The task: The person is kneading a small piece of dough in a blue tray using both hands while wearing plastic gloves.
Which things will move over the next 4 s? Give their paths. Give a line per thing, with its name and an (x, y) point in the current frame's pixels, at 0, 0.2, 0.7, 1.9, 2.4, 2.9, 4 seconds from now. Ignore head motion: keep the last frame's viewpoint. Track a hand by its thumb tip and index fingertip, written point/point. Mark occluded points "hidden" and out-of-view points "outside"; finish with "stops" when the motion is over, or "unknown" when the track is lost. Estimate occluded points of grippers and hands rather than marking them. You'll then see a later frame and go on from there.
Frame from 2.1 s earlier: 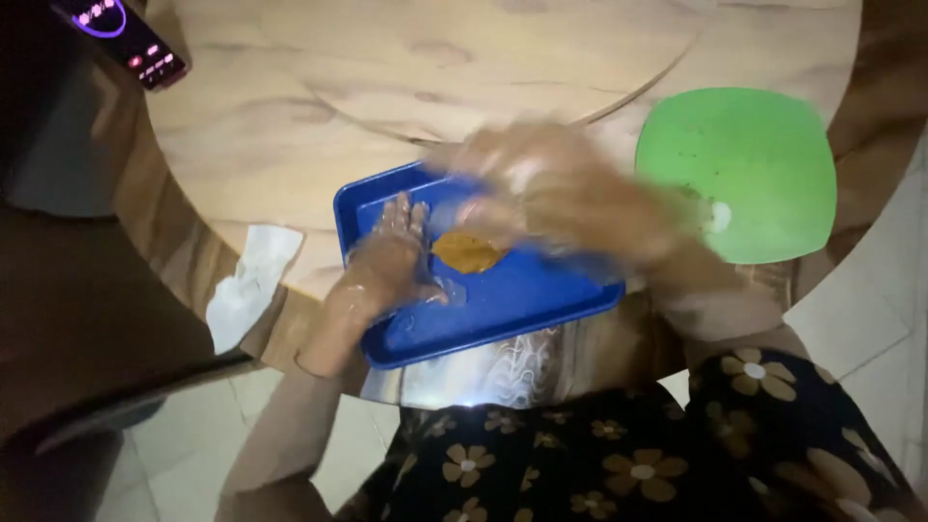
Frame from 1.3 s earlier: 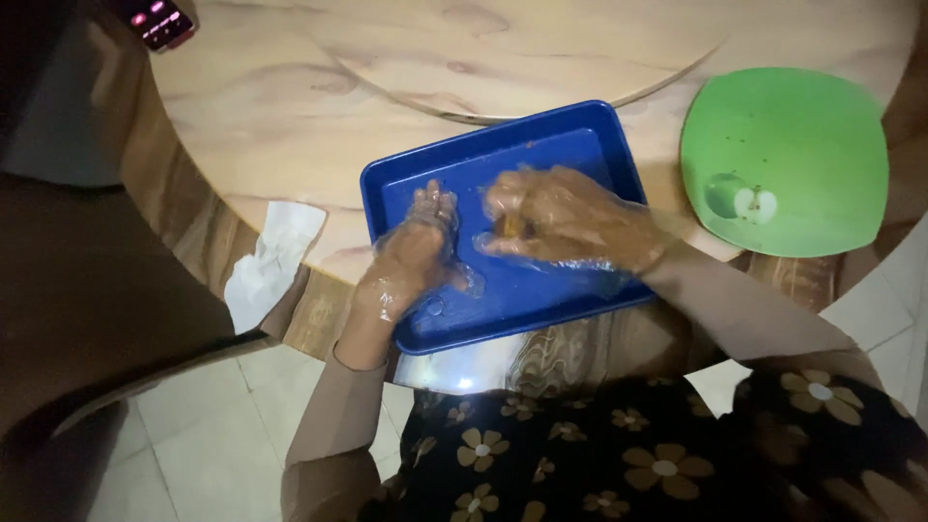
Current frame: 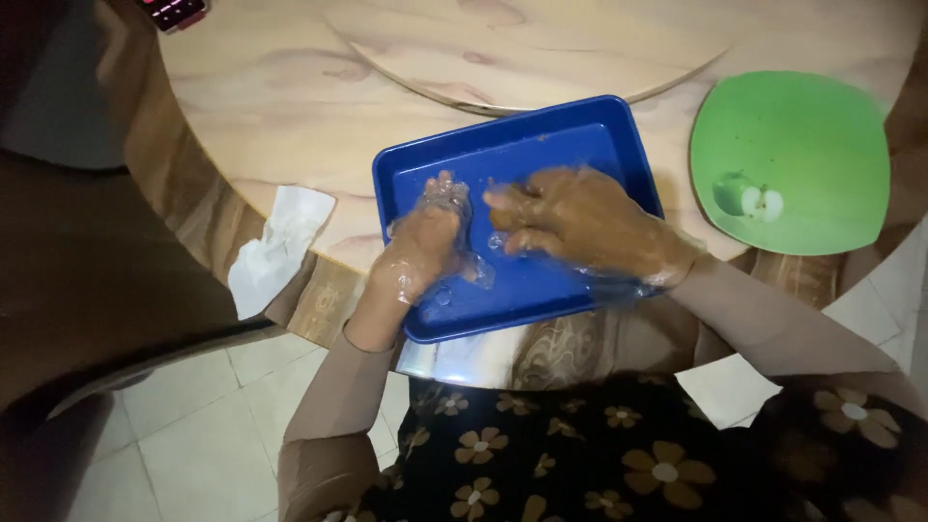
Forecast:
small piece of orange-brown dough: (506, 219) hidden hidden (515, 203) (551, 228) hidden (534, 225)
left hand: (466, 278)/(463, 190) (475, 280)/(462, 181) (472, 279)/(461, 188) (468, 279)/(456, 190) (576, 255)/(566, 166) (629, 171)/(637, 163) (463, 268)/(475, 232)
right hand: (502, 256)/(514, 209) (488, 256)/(476, 228) (483, 248)/(496, 232) (509, 182)/(501, 208) (615, 23)/(568, 8) (699, 194)/(733, 48) (508, 237)/(497, 216)

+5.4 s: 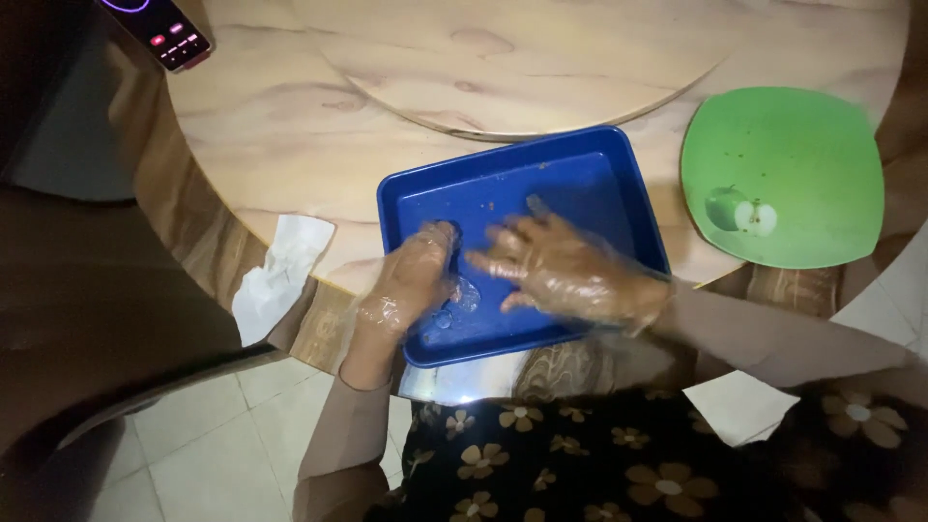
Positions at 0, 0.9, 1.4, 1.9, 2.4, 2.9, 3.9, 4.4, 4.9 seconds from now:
small piece of orange-brown dough: hidden hidden hidden (503, 246) (506, 216) hidden hidden (501, 260) (555, 297)
right hand: (494, 304)/(474, 247) (499, 273)/(506, 253) (503, 294)/(471, 237) (510, 292)/(473, 235) (486, 240)/(475, 216) (497, 293)/(496, 253) (491, 309)/(479, 258) (479, 276)/(482, 249) (513, 330)/(523, 231)

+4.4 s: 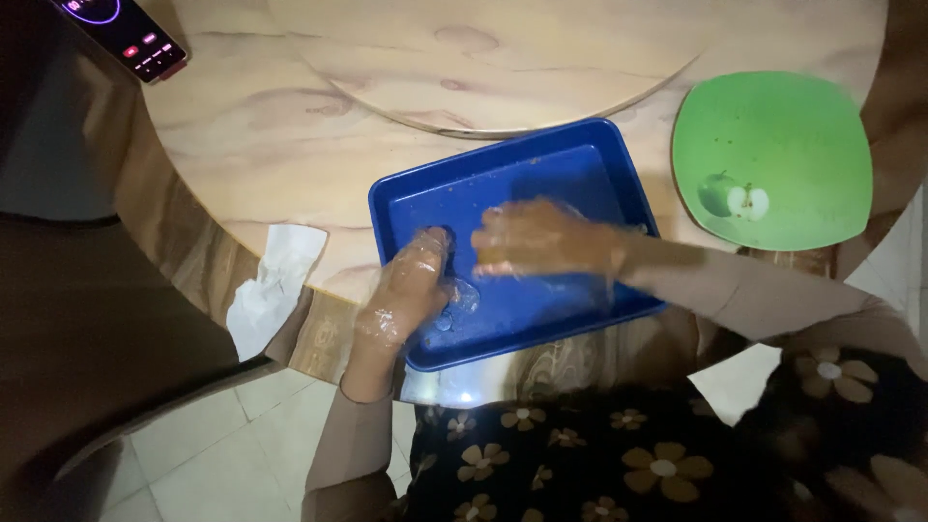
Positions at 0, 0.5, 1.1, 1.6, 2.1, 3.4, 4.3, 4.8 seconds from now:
small piece of orange-brown dough: (499, 261) (555, 296) hidden hidden (492, 241) (498, 257) (557, 244) (546, 230)
left hand: (451, 290)/(449, 253) (455, 285)/(450, 240) (451, 296)/(448, 253) (452, 288)/(450, 255) (454, 289)/(453, 254) (454, 296)/(451, 254) (562, 260)/(550, 220) (566, 242)/(536, 229)
right hand: (476, 277)/(478, 250) (518, 333)/(523, 233) (482, 268)/(497, 267) (503, 305)/(493, 262) (469, 261)/(480, 241) (489, 285)/(490, 238) (538, 194)/(535, 199) (547, 189)/(538, 185)

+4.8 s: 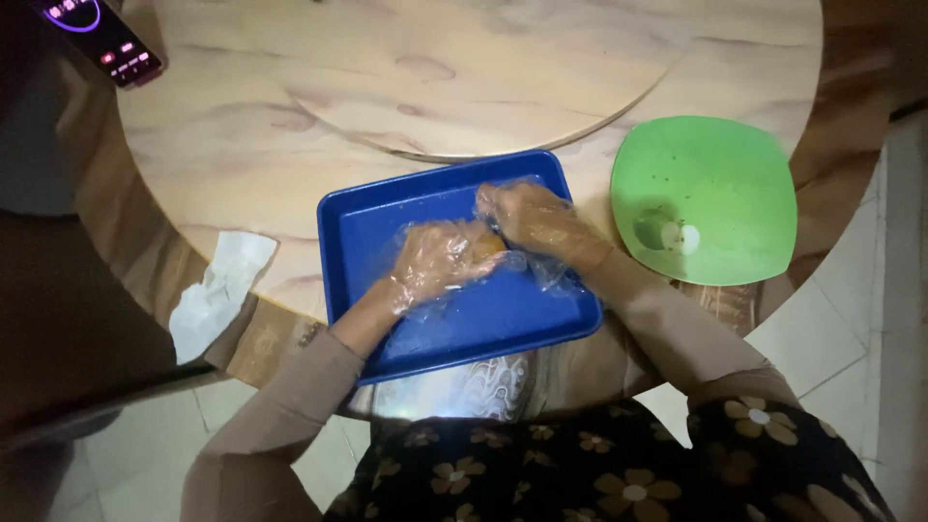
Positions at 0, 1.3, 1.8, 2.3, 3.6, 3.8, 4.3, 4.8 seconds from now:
small piece of orange-brown dough: (486, 248) hidden hidden hidden hidden hidden (466, 270) hidden
left hand: (503, 260)/(477, 246) (485, 259)/(489, 221) (497, 294)/(491, 243) (498, 263)/(474, 266) (491, 274)/(494, 236) (480, 283)/(484, 258) (477, 309)/(471, 254) (484, 284)/(470, 272)
right hand: (490, 209)/(484, 204) (481, 208)/(483, 206) (484, 209)/(487, 208) (474, 210)/(488, 218) (485, 216)/(491, 215) (479, 213)/(489, 213) (477, 214)/(492, 218) (478, 212)/(497, 223)

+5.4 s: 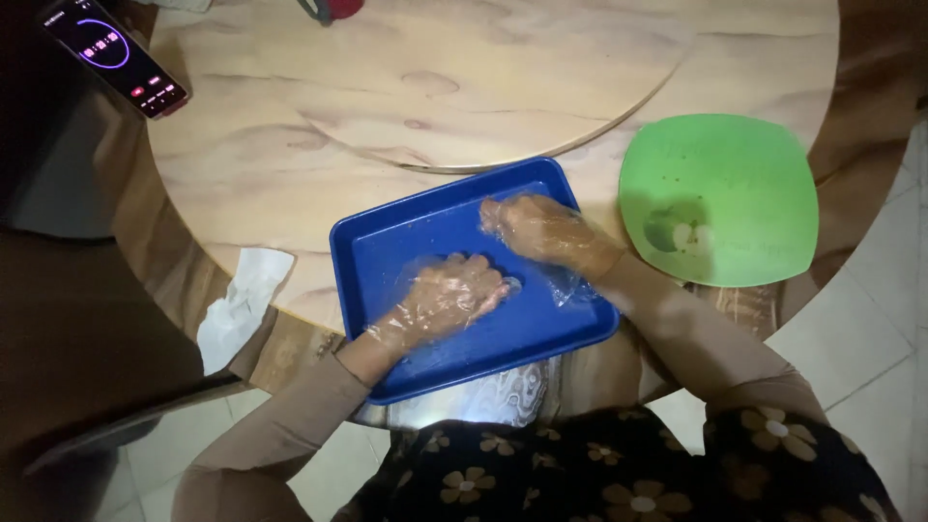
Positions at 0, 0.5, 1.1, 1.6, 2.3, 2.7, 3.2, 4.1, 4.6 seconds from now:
left hand: (506, 293)/(485, 292) (508, 333)/(525, 286) (509, 287)/(502, 255) (505, 305)/(487, 269) (506, 310)/(490, 261) (506, 281)/(482, 260) (503, 308)/(486, 262) (479, 311)/(479, 252) (470, 289)/(464, 256)

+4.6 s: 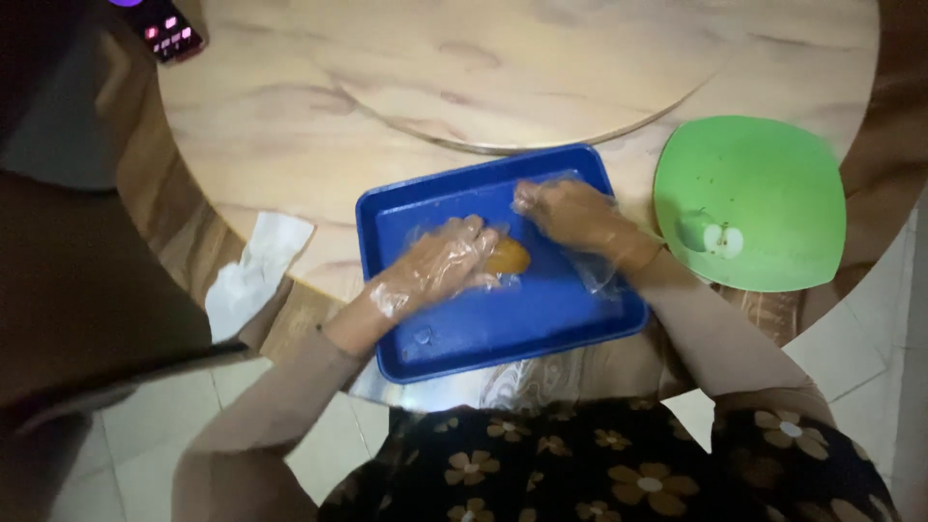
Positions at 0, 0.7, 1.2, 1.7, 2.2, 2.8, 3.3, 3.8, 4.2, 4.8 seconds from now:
small piece of orange-brown dough: (503, 258) (482, 250) (485, 245) (485, 262) (468, 264) (462, 256) (488, 272) (484, 261) (473, 275) (454, 274)
left hand: (505, 271)/(495, 238) (466, 287)/(472, 240) (475, 262)/(469, 256) (509, 316)/(483, 222) (484, 316)/(447, 222) (459, 305)/(432, 232) (470, 298)/(461, 238) (451, 272)/(454, 271) (436, 301)/(429, 295) (419, 294)/(426, 296)
right hand: (510, 193)/(531, 210) (489, 301)/(489, 240) (491, 270)/(481, 242) (480, 315)/(469, 234) (481, 301)/(468, 237) (455, 280)/(466, 258) (501, 292)/(485, 255) (509, 265)/(531, 271) (477, 322)/(438, 276) (439, 292)/(460, 265)

